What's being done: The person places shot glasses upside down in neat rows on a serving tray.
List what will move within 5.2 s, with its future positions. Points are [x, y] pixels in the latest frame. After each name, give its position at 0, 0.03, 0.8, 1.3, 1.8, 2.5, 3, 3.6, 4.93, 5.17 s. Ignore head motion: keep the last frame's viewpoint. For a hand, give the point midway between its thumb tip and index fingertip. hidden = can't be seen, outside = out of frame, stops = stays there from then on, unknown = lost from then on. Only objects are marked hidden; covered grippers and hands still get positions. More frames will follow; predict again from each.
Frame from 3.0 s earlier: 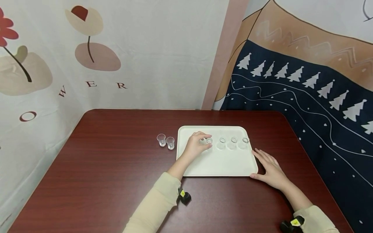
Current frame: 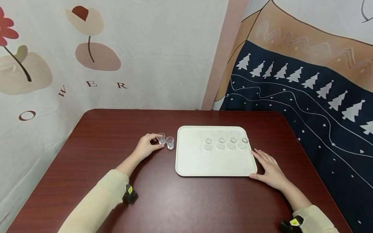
clear shot glass: [161, 138] [161, 138] [158, 134] [165, 133] [177, 133] [187, 139] [194, 142] [196, 143] stops
left hand: [158, 142] [158, 142] [155, 139] [160, 138] [171, 136] [185, 135] [192, 140] [194, 140] [174, 136] [166, 136]

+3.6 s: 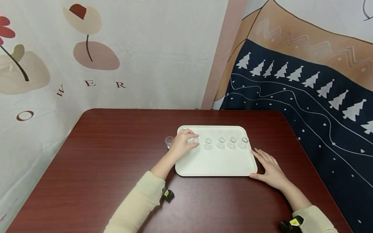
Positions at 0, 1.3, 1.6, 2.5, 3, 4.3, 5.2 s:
left hand: [194, 140] [174, 136] [166, 136] [162, 144] [163, 146] [160, 147] [167, 141]

